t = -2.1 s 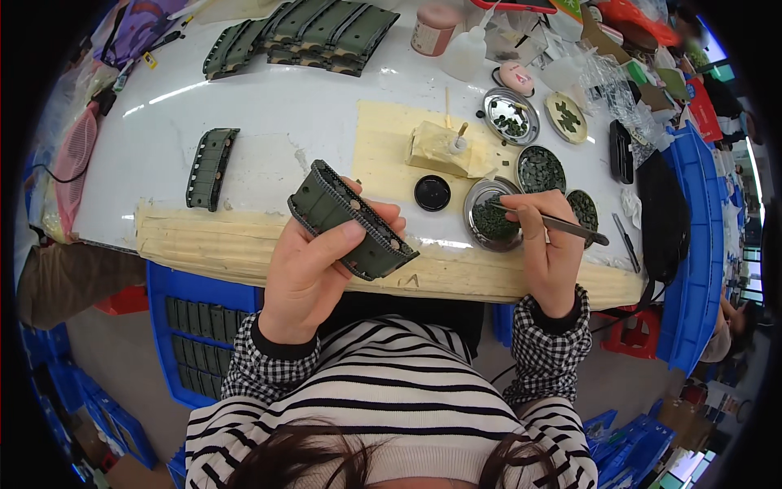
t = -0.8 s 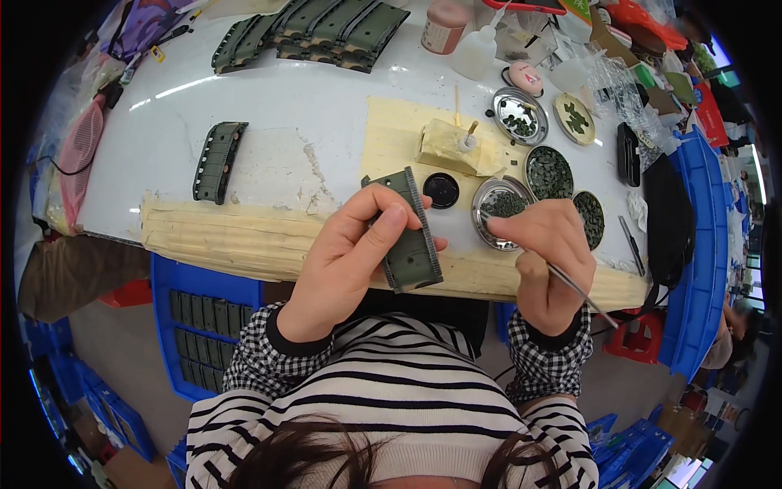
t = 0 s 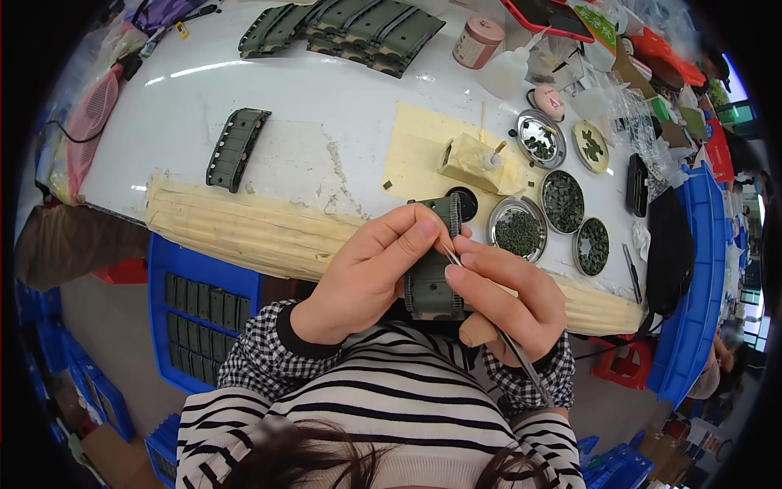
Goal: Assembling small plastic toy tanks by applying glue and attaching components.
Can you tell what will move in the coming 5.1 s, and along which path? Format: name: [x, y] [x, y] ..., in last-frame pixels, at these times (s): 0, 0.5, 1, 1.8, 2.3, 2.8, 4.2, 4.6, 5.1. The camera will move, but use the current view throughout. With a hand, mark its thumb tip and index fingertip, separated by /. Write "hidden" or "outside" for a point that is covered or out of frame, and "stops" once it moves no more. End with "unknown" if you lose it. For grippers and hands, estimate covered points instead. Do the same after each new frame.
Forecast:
green camouflage toy tank hull: [434, 260] [431, 261] [430, 261] [360, 218] [378, 212] [382, 213] stops
metal tweezers: [501, 330] [492, 330] [506, 316] [526, 231] [514, 308] [507, 307] [482, 335] [477, 333] [474, 335]
left hand: [424, 217]/[445, 249] [422, 218]/[439, 253] [423, 228]/[450, 229] [364, 211]/[366, 174] [376, 199]/[388, 174] [378, 200]/[391, 176] [376, 205]/[391, 174] stops
right hand: [451, 325]/[450, 272] [440, 329]/[449, 270] [452, 317]/[457, 268] [492, 211]/[483, 206] [472, 290]/[447, 269] [464, 288]/[443, 267] [423, 336]/[423, 288] stops

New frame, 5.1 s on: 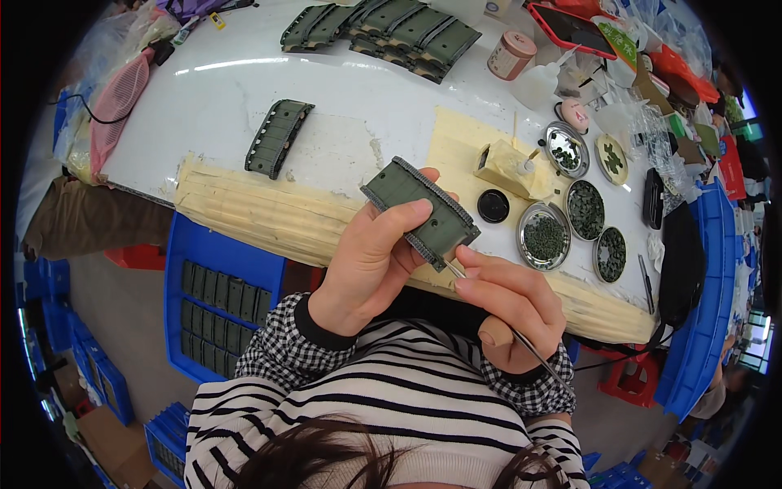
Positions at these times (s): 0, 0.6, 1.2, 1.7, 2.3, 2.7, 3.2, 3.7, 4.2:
green camouflage toy tank hull: [422, 213] [424, 203] [444, 179] [454, 193] [474, 331] [453, 270] [452, 268] [443, 257] [450, 231]
metal tweezers: [508, 325] [553, 332] [551, 346] [555, 320] [538, 317] [574, 243] [592, 191] [627, 235] [586, 261]
left hand: [421, 201]/[431, 174] [400, 175]/[431, 158] [375, 145]/[457, 167] [385, 157]/[448, 169] [453, 343]/[483, 329] [449, 274]/[475, 242] [448, 268]/[473, 240] [452, 257]/[461, 209] [472, 233]/[484, 222]
right hand: [459, 330]/[461, 279] [528, 345]/[516, 294] [525, 372]/[516, 303] [504, 322]/[535, 276] [476, 370]/[530, 316] [618, 214]/[614, 209] [586, 190]/[592, 184] [593, 212]/[596, 199] [521, 232]/[525, 212]

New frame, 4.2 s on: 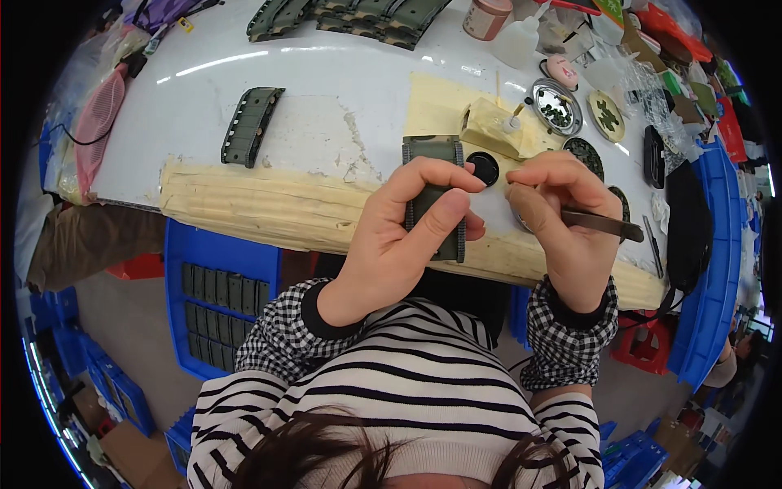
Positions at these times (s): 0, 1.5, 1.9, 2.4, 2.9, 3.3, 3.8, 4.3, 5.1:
green camouflage toy tank hull: [434, 198] [436, 206] [447, 209] [446, 212] [446, 221] [435, 220] [429, 221] [436, 222] [439, 222]
metal tweezers: [586, 221] [548, 254] [532, 259] [523, 274] [548, 263] [549, 272] [647, 241] [622, 218] [638, 232]
left hand: [456, 197]/[471, 186] [442, 217]/[383, 109] [450, 227]/[401, 121] [448, 230]/[403, 128] [445, 234]/[394, 129] [443, 231]/[400, 128] [440, 227]/[418, 144] [447, 227]/[428, 145] [444, 225]/[410, 134]
right hand: [512, 194]/[513, 170] [503, 183]/[511, 165] [496, 184]/[503, 167] [489, 195]/[493, 179] [492, 210]/[495, 186] [496, 221]/[502, 179] [632, 217]/[635, 210] [607, 215]/[612, 209] [621, 223]/[625, 217]

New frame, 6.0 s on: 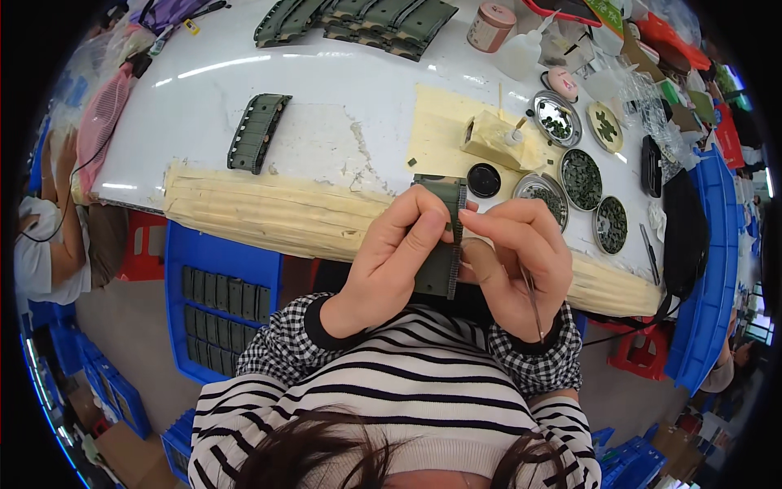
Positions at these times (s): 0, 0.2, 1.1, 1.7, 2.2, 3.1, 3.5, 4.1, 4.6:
green camouflage toy tank hull: [439, 236] [444, 242] [453, 245] [459, 247] [458, 246] [433, 235] [437, 245] [435, 242] [433, 210]
metal tweezers: [532, 291] [503, 328] [510, 301] [500, 318] [534, 312] [637, 244] [596, 228] [611, 212] [551, 177]
thin glue applicator stick: [520, 125] [520, 125] [520, 125] [520, 125] [520, 125] [560, 152] [527, 170] [546, 150] [527, 129]
left hand: [431, 217]/[452, 228] [443, 210]/[467, 228] [457, 261]/[422, 155] [451, 269]/[432, 166] [457, 266]/[430, 160] [421, 177]/[471, 183] [423, 183]/[478, 192] [414, 176]/[474, 178] [433, 209]/[434, 147]
right hand: [468, 243]/[466, 219] [485, 263]/[472, 229] [484, 232]/[486, 208] [481, 253]/[478, 221] [471, 256]/[483, 223] [585, 154]/[588, 147] [544, 172]/[534, 158] [575, 147]/[564, 139] [534, 138]/[543, 129]

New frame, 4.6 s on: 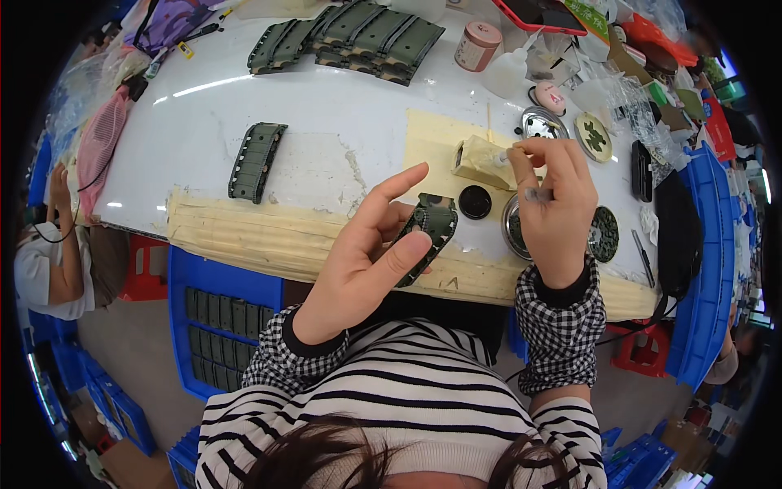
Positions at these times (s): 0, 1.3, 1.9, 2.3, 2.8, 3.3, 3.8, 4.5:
green camouflage toy tank hull: [425, 236] [420, 247] [417, 242] [420, 248] [421, 251] [420, 245] [413, 237] [418, 243]
metal tweezers: [538, 196] [585, 230] [527, 276] [520, 285] [524, 287] [519, 281] [544, 280] [557, 270]
thin glue applicator stick: [512, 152] [524, 175] [503, 147] stops
left hand: [424, 237]/[423, 174] [446, 263]/[452, 202] [440, 258]/[442, 196] [443, 263]/[448, 199] [445, 265]/[449, 200] [442, 261]/[444, 199] [381, 230]/[425, 195] [373, 195]/[445, 203]
right hand: [520, 158]/[528, 149] [545, 169]/[540, 163] [473, 231]/[475, 208] [462, 240]/[461, 220] [463, 242]/[461, 220] [458, 234]/[455, 214] [486, 231]/[491, 218] [504, 227]/[508, 214]

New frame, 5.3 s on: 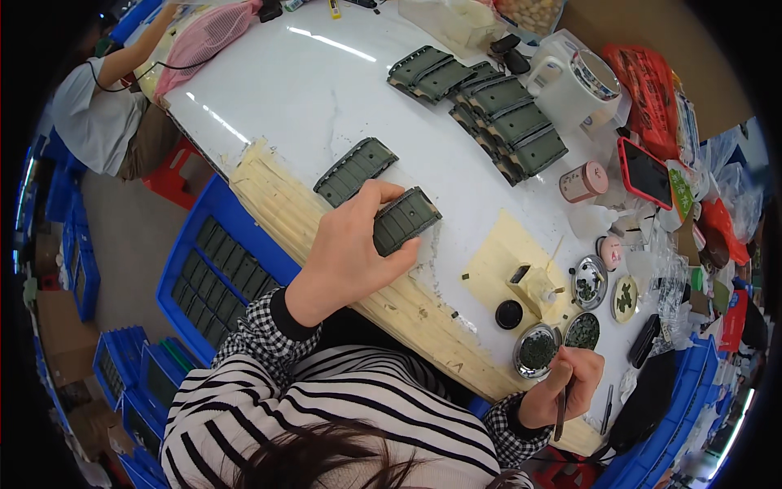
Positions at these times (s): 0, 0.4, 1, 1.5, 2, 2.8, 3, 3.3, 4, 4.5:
green camouflage toy tank hull: [404, 220] [394, 206] [384, 199] [370, 187] stops
green camouflage toy tank hull: [414, 67] [414, 67] [414, 67] [414, 67] [411, 70] [391, 128] [415, 207] [444, 248] [453, 274] [449, 280]
metal tweezers: [562, 403] [558, 410] [565, 444] [543, 438] [539, 434] [552, 430] [544, 447] [511, 446] [498, 432] [554, 426]
left hand: [414, 242]/[400, 193] [398, 230]/[385, 186] [370, 224]/[354, 205] [352, 187]/[344, 160] [421, 53]/[405, 55] [375, 103]/[405, 103] [408, 197]/[432, 172] [447, 262]/[458, 214] [460, 271]/[466, 244] [459, 284]/[473, 251]
right hand: [569, 360]/[562, 351] [567, 370]/[559, 356] [576, 432]/[561, 402] [559, 418]/[560, 385] [568, 402]/[561, 372] [584, 390]/[570, 369] [579, 411]/[566, 385] [520, 412]/[518, 387] [495, 380]/[499, 370] [573, 468]/[549, 382]

